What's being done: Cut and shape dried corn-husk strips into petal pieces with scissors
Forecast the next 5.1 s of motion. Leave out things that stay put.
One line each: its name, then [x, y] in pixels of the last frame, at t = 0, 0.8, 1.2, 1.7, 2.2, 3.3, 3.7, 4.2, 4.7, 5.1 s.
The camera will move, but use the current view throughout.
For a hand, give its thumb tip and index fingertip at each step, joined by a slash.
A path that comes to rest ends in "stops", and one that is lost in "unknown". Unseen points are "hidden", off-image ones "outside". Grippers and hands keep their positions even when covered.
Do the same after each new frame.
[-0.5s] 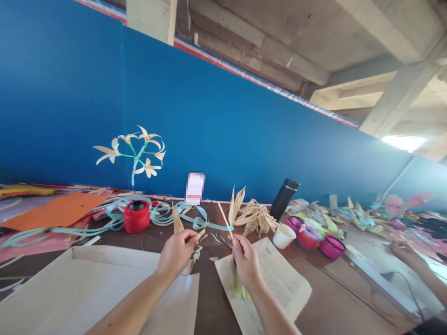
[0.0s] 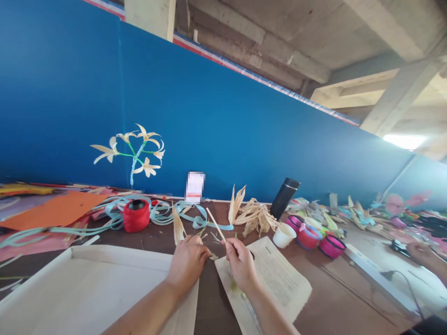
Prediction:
thin wooden stick: [219, 230] [218, 231] [214, 233] [217, 231] [218, 228] [218, 229] [216, 227] [214, 228] [219, 226] [208, 233]
small corn-husk petal: hidden hidden [199, 247] [204, 238] [217, 249] [217, 247] [214, 241] [208, 235] [213, 241] [211, 237]
left hand: [209, 250]/[209, 259] [196, 248]/[198, 253] [194, 250]/[197, 254] [201, 240]/[201, 244] [212, 254]/[216, 258] [212, 250]/[214, 253] [211, 245]/[210, 248] [206, 238]/[206, 241] [211, 242]/[211, 246] [209, 240]/[208, 245]
right hand: [228, 243]/[223, 244] [228, 243]/[223, 247] [225, 246]/[220, 249] [226, 244]/[221, 249] [221, 244]/[221, 258] [223, 247]/[225, 259] [224, 244]/[220, 253] [225, 246]/[217, 246] [224, 245]/[219, 247] [219, 249]/[212, 247]

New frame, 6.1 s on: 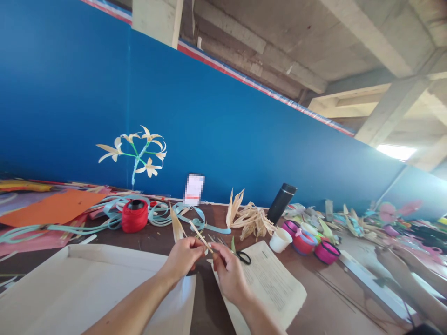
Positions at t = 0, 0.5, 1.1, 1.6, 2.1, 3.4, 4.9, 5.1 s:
thin wooden stick: [203, 240] [205, 239] [216, 231] [205, 236] [204, 239] [205, 236] [222, 229] [217, 240]
right hand: [215, 254]/[209, 245] [219, 256]/[211, 243] [225, 249]/[219, 237] [217, 252]/[216, 237] [215, 252]/[209, 244] [223, 255]/[215, 238] [230, 244]/[226, 237] [230, 250]/[226, 251]

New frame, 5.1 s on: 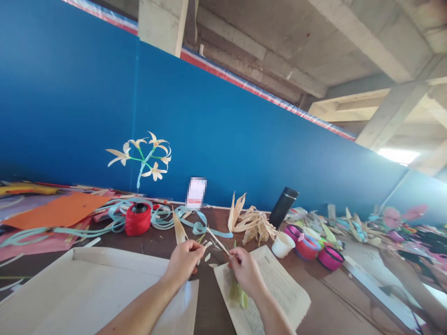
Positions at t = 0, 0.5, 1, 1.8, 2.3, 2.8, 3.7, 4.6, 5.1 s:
thin wooden stick: [220, 244] [217, 259] stops
black-handled scissors: [230, 261] [230, 261] [233, 260] [239, 260] [241, 260] [238, 270] [239, 275] [238, 273] [242, 262]
right hand: [233, 255]/[229, 256] [245, 256]/[242, 255] unknown

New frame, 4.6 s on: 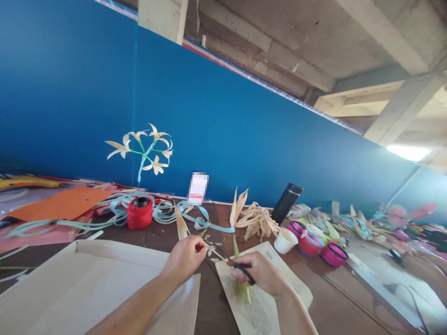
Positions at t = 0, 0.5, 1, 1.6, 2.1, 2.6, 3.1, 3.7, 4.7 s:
thin wooden stick: [219, 255] [219, 255] [219, 255] [221, 253] [213, 240] [212, 241] [214, 241] [233, 236] [238, 239]
black-handled scissors: [240, 269] [244, 258] [241, 260] [248, 263] [248, 263] [248, 263] [248, 263] hidden hidden
small corn-husk petal: [211, 247] [209, 244] [208, 244] [203, 237] [211, 241] [213, 242] [213, 245] [210, 240] hidden
left hand: [204, 248]/[204, 253] [202, 245]/[202, 250] [201, 245]/[203, 250] [200, 238]/[199, 243] [207, 243]/[206, 249] [212, 242]/[210, 250] [212, 245]/[211, 252] [208, 241]/[206, 249] [194, 251]/[195, 253]
right hand: [235, 271]/[230, 273] [245, 263]/[247, 258] [245, 255]/[244, 256] [233, 264]/[230, 264] [218, 253]/[219, 259] [215, 249]/[212, 244] [219, 250]/[214, 242] [235, 243]/[230, 234] [232, 248]/[227, 241]

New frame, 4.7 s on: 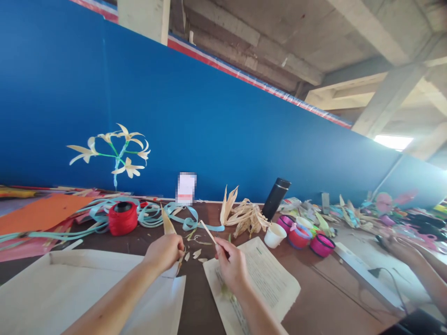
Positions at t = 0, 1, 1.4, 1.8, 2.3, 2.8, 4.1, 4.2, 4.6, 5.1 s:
thin wooden stick: [213, 239] [210, 238] [209, 239] [208, 239] [208, 239] [208, 240] [200, 240] stops
small corn-husk petal: [187, 256] [187, 256] [183, 261] [183, 262] [188, 249] [189, 244] [192, 239] [195, 240] [203, 239] [203, 240]
left hand: [181, 253]/[182, 255] [177, 246]/[180, 246] [183, 260]/[185, 258] [183, 260]/[183, 261] [190, 245]/[187, 245] [191, 245]/[191, 244] [193, 235]/[192, 239] [195, 236]/[193, 239] [201, 237]/[201, 241] [203, 241]/[201, 243]
right hand: [219, 246]/[214, 240] [218, 247]/[213, 241] [218, 248]/[213, 243] [217, 248]/[212, 243] [217, 247]/[212, 243] [216, 248]/[211, 244] [209, 249]/[204, 246] [207, 250]/[203, 244] stops

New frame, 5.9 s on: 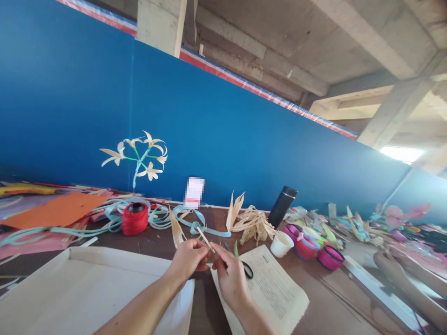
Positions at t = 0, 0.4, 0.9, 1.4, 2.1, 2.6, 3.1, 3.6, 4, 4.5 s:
thin wooden stick: [210, 246] [209, 242] [210, 243] [210, 247] [220, 240] [209, 247] [208, 243] [230, 238] [233, 241] [237, 246]
small corn-husk petal: [211, 248] [210, 247] [209, 242] [210, 247] [209, 242] [211, 242] [209, 247] [190, 226] [188, 231] [192, 238]
left hand: [209, 249]/[208, 251] [211, 248]/[208, 251] [209, 243]/[207, 248] [210, 248]/[208, 251] [210, 243]/[207, 250] [211, 245]/[208, 250] [210, 249]/[208, 252] [188, 230]/[188, 233] [184, 233]/[185, 235] [187, 239]/[188, 243]
right hand: [218, 257]/[212, 244] [225, 261]/[214, 240] [217, 252]/[216, 239] [215, 255]/[211, 244] [226, 249]/[224, 236] [215, 255]/[212, 243] [221, 264]/[211, 244] [236, 247]/[233, 235] [237, 250]/[233, 243] [243, 256]/[238, 244]

